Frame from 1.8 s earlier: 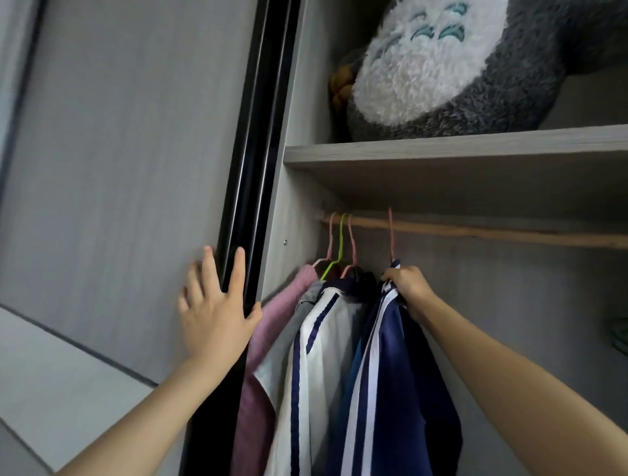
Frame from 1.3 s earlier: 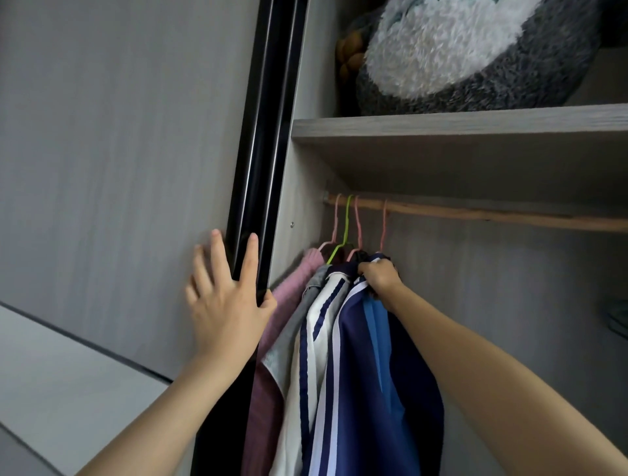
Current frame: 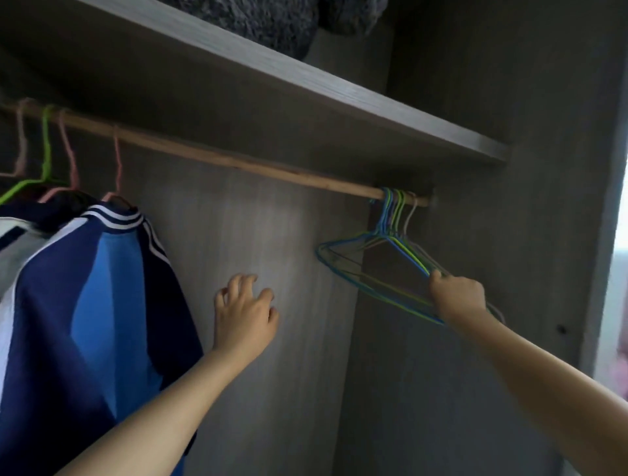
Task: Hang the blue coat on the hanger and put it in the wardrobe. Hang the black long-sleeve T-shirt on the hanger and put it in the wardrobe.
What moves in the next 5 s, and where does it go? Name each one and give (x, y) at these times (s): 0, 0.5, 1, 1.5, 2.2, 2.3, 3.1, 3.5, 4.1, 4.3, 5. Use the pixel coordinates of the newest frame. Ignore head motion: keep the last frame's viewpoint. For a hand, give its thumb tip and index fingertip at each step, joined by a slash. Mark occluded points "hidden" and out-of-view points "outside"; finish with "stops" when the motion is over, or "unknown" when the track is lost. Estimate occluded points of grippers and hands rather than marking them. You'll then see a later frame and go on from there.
blue wire hanger: (388, 257) (369, 229) (329, 251) (476, 367) outside hidden hidden hidden hidden hidden hidden
left hand: (262, 332)/(262, 319) (230, 316)/(228, 305) (225, 355)/(226, 288) (413, 440)/(371, 386) outside outside outside outside outside outside outside
right hand: (441, 283)/(435, 277) (414, 259)/(421, 262) (411, 280)/(417, 280) outside unknown

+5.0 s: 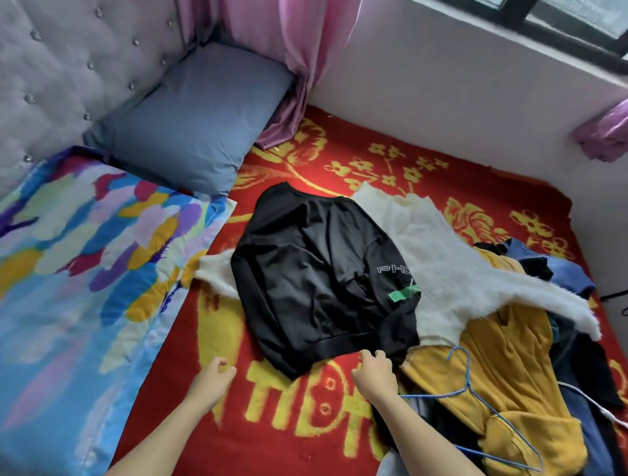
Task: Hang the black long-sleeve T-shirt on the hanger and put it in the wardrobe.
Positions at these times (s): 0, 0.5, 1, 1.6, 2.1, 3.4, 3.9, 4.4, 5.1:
blue wire hanger: (465, 414) (465, 414) (465, 414) (465, 414) (465, 414) (465, 414) (461, 412) (448, 418) (436, 385)
black long-sleeve T-shirt: (322, 275) (322, 275) (322, 275) (318, 267) (314, 278) (255, 402) (281, 389) (304, 379) (290, 377)
left hand: (233, 368)/(227, 365) (253, 369)/(246, 366) (246, 349)/(238, 345) (269, 345)/(266, 334) (206, 376)/(210, 348) (172, 449)/(192, 422) (252, 463)/(256, 446) (279, 449)/(278, 436) (264, 432)/(264, 420)
right hand: (357, 365)/(361, 353) (295, 355)/(307, 337) (300, 350)/(303, 338) (304, 353)/(299, 339) (307, 368)/(312, 375) (332, 461)/(332, 466) (448, 444)/(442, 445) (457, 390)/(463, 390) (416, 365)/(419, 370)

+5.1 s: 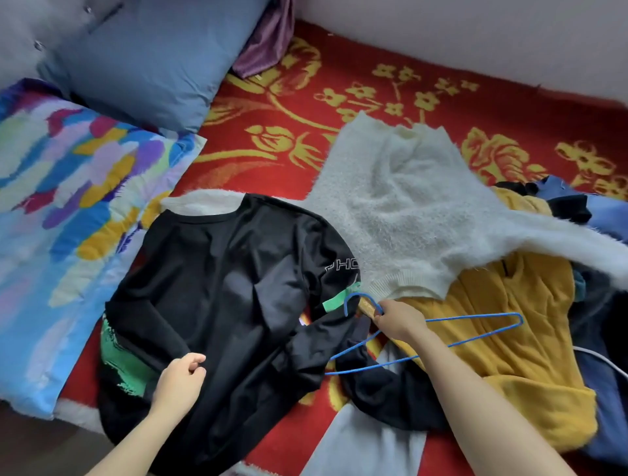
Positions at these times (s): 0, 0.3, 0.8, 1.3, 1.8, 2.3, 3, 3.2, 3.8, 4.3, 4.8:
blue wire hanger: (412, 339) (394, 305) (318, 235) (324, 304) (298, 317) (295, 276) (320, 206) (384, 104) (328, 44) (253, 97) (238, 153)
black long-sleeve T-shirt: (226, 319) (217, 320) (204, 307) (217, 302) (219, 301) (149, 303) outside hidden outside outside outside
left hand: (196, 371)/(202, 359) (148, 320)/(156, 312) (128, 287)/(127, 273) (149, 271)/(138, 250) (169, 249)/(169, 251) (96, 227)/(79, 224) outside unknown
right hand: (378, 314)/(379, 320) (336, 288)/(336, 296) (243, 231)/(234, 227) (259, 260)/(261, 268) (267, 283)/(266, 290) (248, 237)/(245, 254) (277, 142)/(269, 194) outside unknown

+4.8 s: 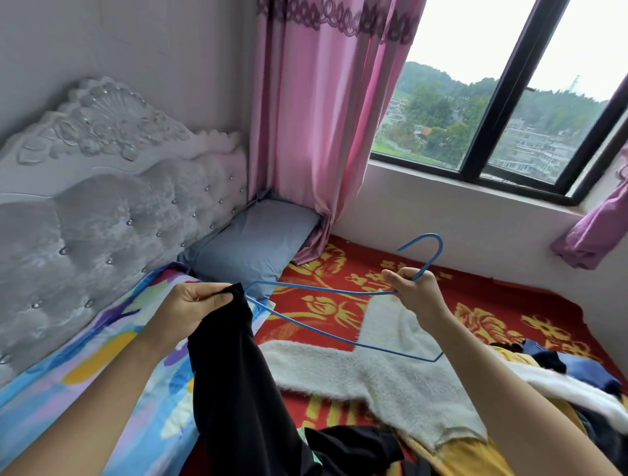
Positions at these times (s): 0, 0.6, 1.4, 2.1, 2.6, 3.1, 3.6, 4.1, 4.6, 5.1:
blue wire hanger: (373, 311) (352, 321) (337, 314) (347, 138) (330, 111) (320, 90) (338, 111) (356, 129) (313, 144) (315, 189)
black long-sleeve T-shirt: (240, 398) (236, 406) (251, 375) (233, 268) (231, 274) (251, 263) (284, 282) (300, 295) (301, 296) (318, 301)
left hand: (231, 297)/(240, 289) (227, 331)/(239, 321) (293, 295)/(297, 285) (286, 106)/(292, 84) (264, 109)/(270, 96) (254, 104)/(257, 88) (284, 128)/(285, 114) (303, 145)/(307, 132) (262, 165)/(266, 154) (266, 208)/(272, 196)
right hand: (381, 269)/(399, 290) (363, 273)/(381, 292) (348, 271)/(350, 282) (454, 227)/(411, 206) (288, 222)/(278, 230) (317, 225)/(320, 212) (324, 255)/(334, 217) (334, 272)/(343, 263) (414, 313)/(415, 305) (450, 225)/(484, 245)

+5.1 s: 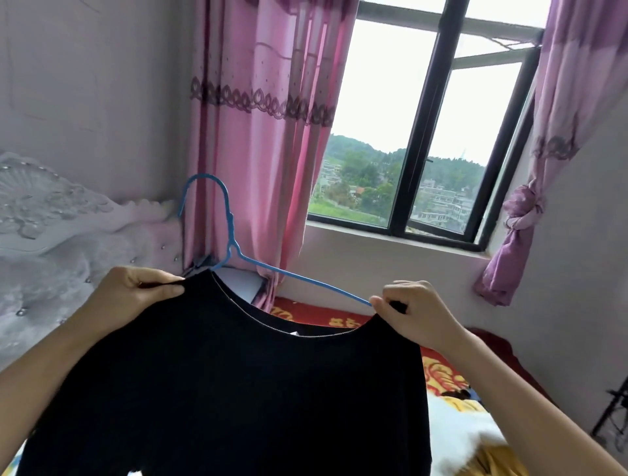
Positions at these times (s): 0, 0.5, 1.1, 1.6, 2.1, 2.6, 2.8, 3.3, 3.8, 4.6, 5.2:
blue wire hanger: (234, 270) (192, 250) (240, 317) (300, 292) (256, 282) (163, 317) (20, 392) hidden hidden hidden hidden
black long-sleeve T-shirt: (240, 398) (221, 393) (208, 433) (241, 408) (215, 416) outside outside hidden hidden hidden hidden
left hand: (182, 292)/(187, 280) (132, 278)/(134, 267) (175, 330)/(188, 316) (167, 295)/(173, 286) (78, 307)/(98, 306) outside unknown
right hand: (370, 294)/(399, 313) (367, 329)/(375, 323) (309, 314)/(307, 307) (328, 294)/(341, 304) (284, 276)/(287, 293) (198, 293)/(212, 316) (87, 351)/(113, 376) unknown

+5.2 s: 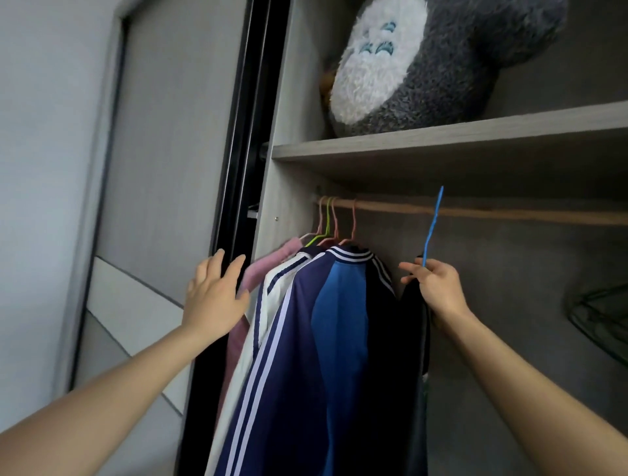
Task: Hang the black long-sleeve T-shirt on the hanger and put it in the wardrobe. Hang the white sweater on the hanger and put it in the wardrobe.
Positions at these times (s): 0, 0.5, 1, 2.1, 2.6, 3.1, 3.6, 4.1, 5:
blue wire hanger: (425, 257) (382, 234) (358, 238) (356, 241) (356, 241) (356, 241) (356, 241) hidden hidden
black long-sleeve T-shirt: (397, 393) (371, 338) (357, 335) (343, 340) (343, 340) (343, 340) (343, 340) hidden hidden
green wire hanger: hidden hidden hidden outside outside (603, 291) (493, 390) hidden hidden
left hand: (243, 283)/(238, 246) (236, 279)/(240, 244) (243, 272)/(244, 240) (381, 338)/(392, 307) (440, 427)/(442, 386) (445, 418)/(431, 404) (415, 448)/(420, 361) outside unknown
right hand: (412, 266)/(404, 263) (373, 245)/(366, 249) (350, 249)/(345, 256) outside outside outside outside unknown

